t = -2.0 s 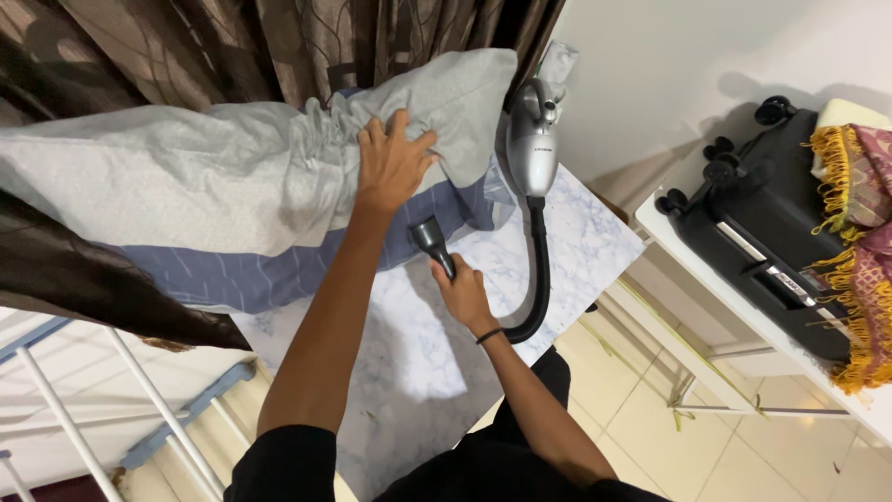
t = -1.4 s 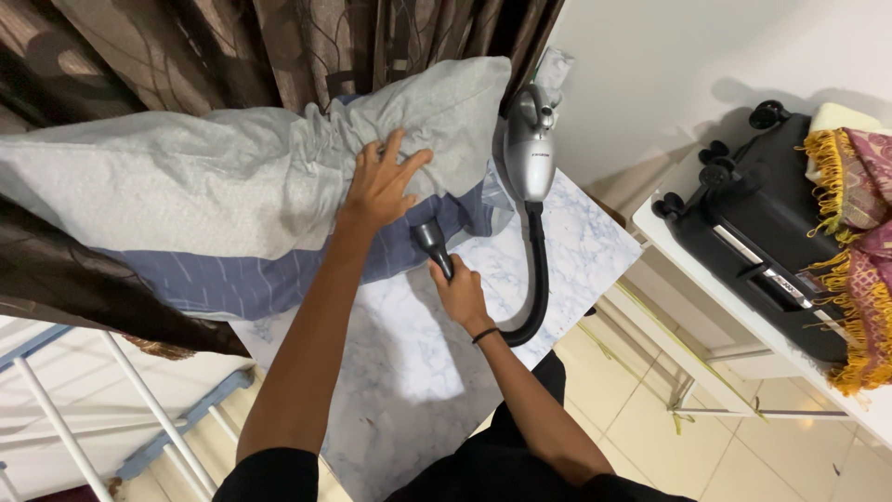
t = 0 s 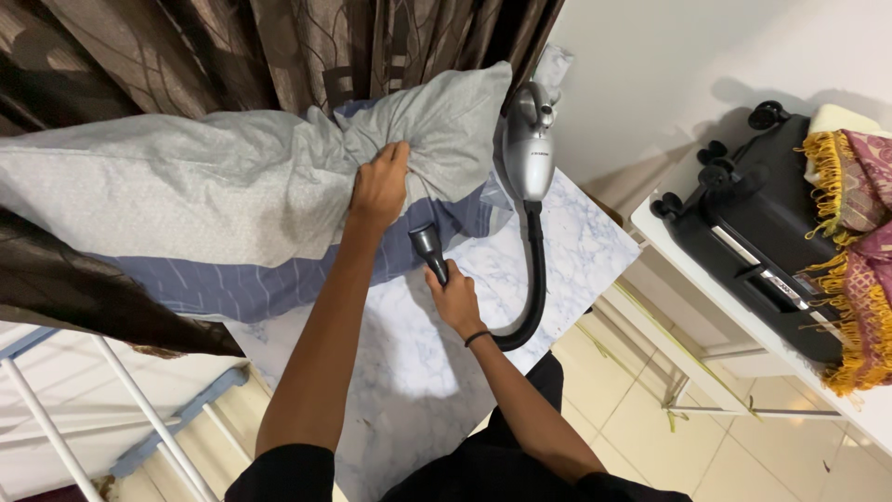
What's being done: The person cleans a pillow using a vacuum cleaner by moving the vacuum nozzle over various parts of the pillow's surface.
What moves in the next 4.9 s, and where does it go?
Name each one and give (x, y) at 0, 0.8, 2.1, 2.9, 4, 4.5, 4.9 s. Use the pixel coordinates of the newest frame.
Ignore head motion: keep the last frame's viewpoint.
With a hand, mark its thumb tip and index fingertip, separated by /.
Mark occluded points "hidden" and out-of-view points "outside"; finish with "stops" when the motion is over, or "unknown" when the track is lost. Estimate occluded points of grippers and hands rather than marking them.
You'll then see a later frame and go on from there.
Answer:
black vacuum nozzle with hose: (429, 248) (430, 249) (451, 252) (449, 231) (441, 222) (444, 217) (444, 256)
left hand: (400, 165)/(402, 159) (397, 167)/(398, 160) (422, 179)/(413, 149) (402, 199)/(444, 167) (400, 195)/(435, 166) (392, 203)/(433, 162) (388, 192)/(430, 155)
right hand: (426, 270)/(438, 276) (425, 268)/(437, 270) (446, 270)/(454, 279) (447, 253)/(453, 266) (437, 240)/(447, 241) (438, 238)/(449, 243) (442, 276)/(452, 278)

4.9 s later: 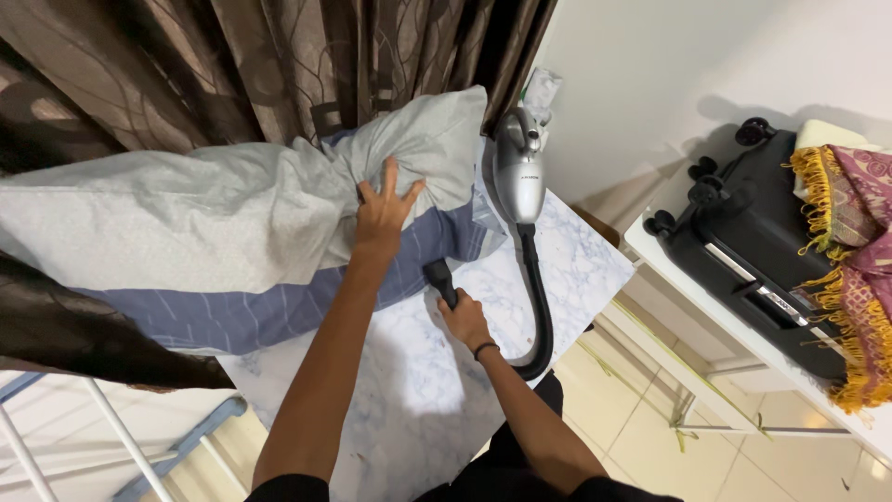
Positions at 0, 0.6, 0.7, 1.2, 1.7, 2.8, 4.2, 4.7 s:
grey and blue pillow: (268, 234) (269, 226) (267, 228) (262, 227) (253, 221) (256, 234) stops
black vacuum nozzle with hose: (440, 279) (445, 296) (446, 291) (437, 279) (421, 257) (413, 264) (398, 265) (395, 277)
left hand: (383, 219)/(423, 182) (376, 213)/(418, 175) (377, 214)/(418, 174) (379, 215)/(420, 180) (366, 202)/(332, 157) (362, 210)/(342, 193) (356, 206)/(350, 200) (364, 256)/(351, 193)
right hand: (439, 299)/(450, 301) (442, 316)/(455, 318) (446, 312)/(456, 312) (436, 297)/(446, 298) (429, 275)/(435, 285) (416, 284)/(427, 284) (400, 286)/(414, 279) (397, 301)/(412, 295)

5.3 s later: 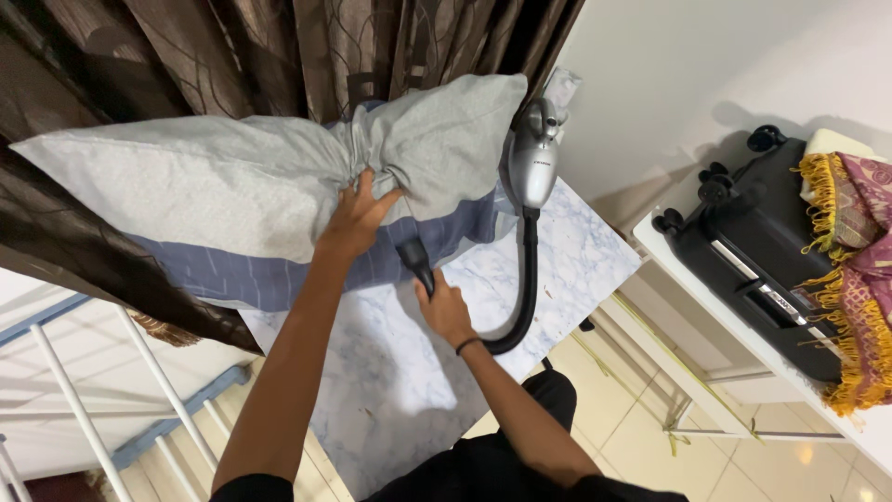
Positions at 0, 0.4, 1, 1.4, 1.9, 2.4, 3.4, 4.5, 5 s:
black vacuum nozzle with hose: (417, 259) (420, 264) (443, 237) (426, 235) (427, 229) (437, 256) (430, 234) (420, 228) (430, 247)
left hand: (366, 215)/(402, 189) (381, 232)/(398, 182) (373, 207)/(418, 180) (373, 211)/(414, 178) (372, 210)/(412, 176) (373, 206)/(409, 177) (375, 208)/(403, 177) stops
right hand: (416, 283)/(433, 269) (422, 286)/(432, 283) (438, 255)/(447, 261) (422, 256)/(434, 259) (425, 250)/(435, 253) (437, 277)/(445, 279) (425, 253)/(437, 254) (415, 249)/(430, 252) (425, 268)/(439, 272)

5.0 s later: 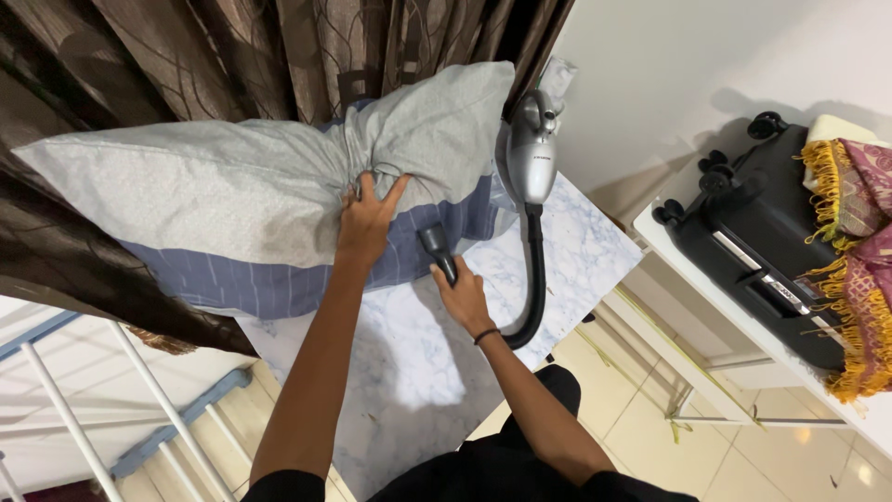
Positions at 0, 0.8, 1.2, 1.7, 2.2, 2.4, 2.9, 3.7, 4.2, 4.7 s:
black vacuum nozzle with hose: (436, 247) (434, 272) (432, 254) (428, 240) (426, 251) (410, 235) (413, 257) (416, 263) (425, 245) (434, 252)
left hand: (375, 214)/(405, 174) (372, 217)/(399, 163) (374, 225)/(398, 161) (376, 228)/(400, 163) (387, 207)/(401, 169) (389, 208)/(405, 175) (372, 233)/(404, 177) stops
right hand: (432, 268)/(446, 272) (432, 292)/(446, 285) (431, 276)/(441, 279) (427, 262)/(440, 265) (425, 275)/(438, 279) (415, 255)/(427, 262) (411, 276)/(424, 277) (415, 286)/(428, 285) (423, 267)/(436, 268) (430, 273)/(442, 274)

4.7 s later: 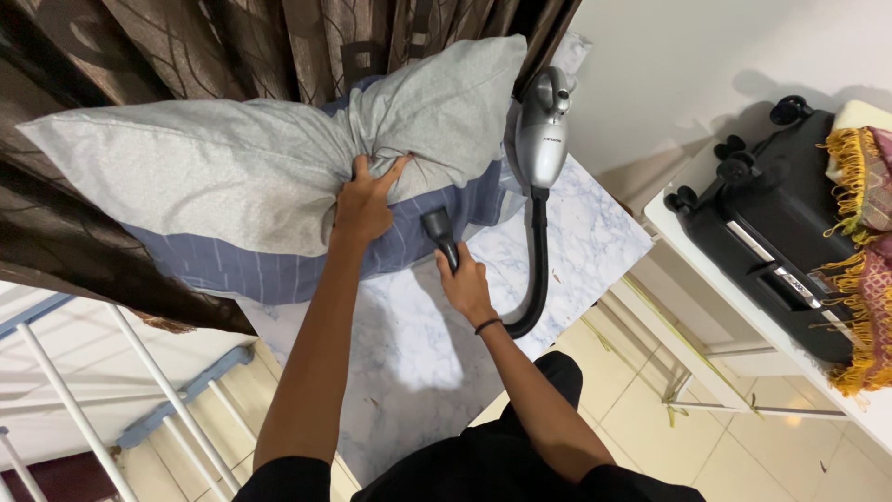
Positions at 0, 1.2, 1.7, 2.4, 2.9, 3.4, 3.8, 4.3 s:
black vacuum nozzle with hose: (440, 231) (469, 229) (465, 230) (469, 215) (472, 221) (484, 210) (486, 202) (461, 206)
right hand: (437, 253)/(448, 254) (466, 246)/(474, 251) (462, 248)/(470, 254) (464, 231)/(474, 240) (468, 238)/(476, 248) (480, 224)/(485, 235) (481, 211)/(486, 221) (460, 227)/(468, 232)

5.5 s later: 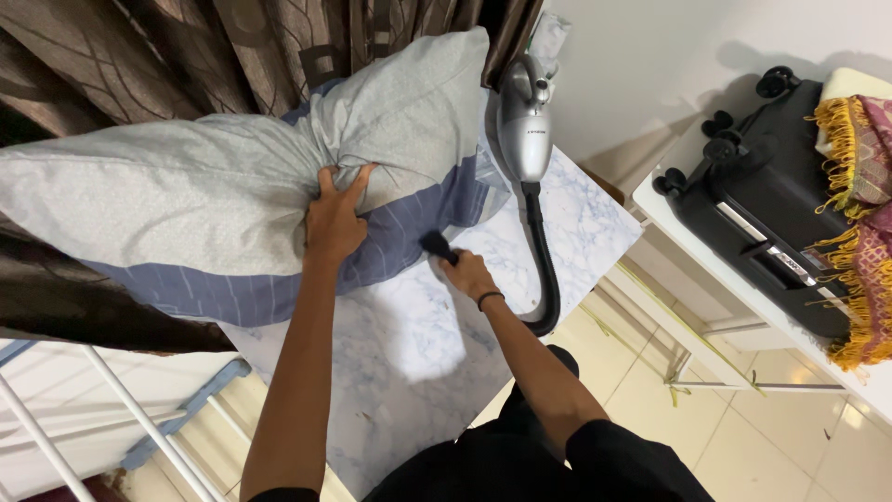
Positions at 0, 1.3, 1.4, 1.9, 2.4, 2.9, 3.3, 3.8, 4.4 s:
grey and blue pillow: (270, 206) (274, 210) (273, 208) (271, 199) (276, 190) (249, 178) (249, 159) (270, 153) (270, 153)
black vacuum nozzle with hose: (438, 245) (399, 231) (411, 244) (431, 282) (424, 259) (436, 148) (429, 128) (377, 245) (378, 117)
left hand: (358, 222)/(370, 164) (357, 220)/(368, 168) (358, 218)/(367, 166) (354, 205)/(365, 150) (346, 188)/(361, 144) (290, 163)/(300, 113) (314, 145)/(303, 111) (373, 337)/(371, 330) (159, 291)/(142, 281)
right hand: (439, 258)/(448, 257) (400, 256)/(415, 258) (414, 266)/(423, 265) (430, 304)/(432, 306) (426, 285)/(435, 285) (429, 177)/(428, 177) (419, 153)/(418, 160) (395, 257)/(387, 269) (358, 159)/(375, 153)

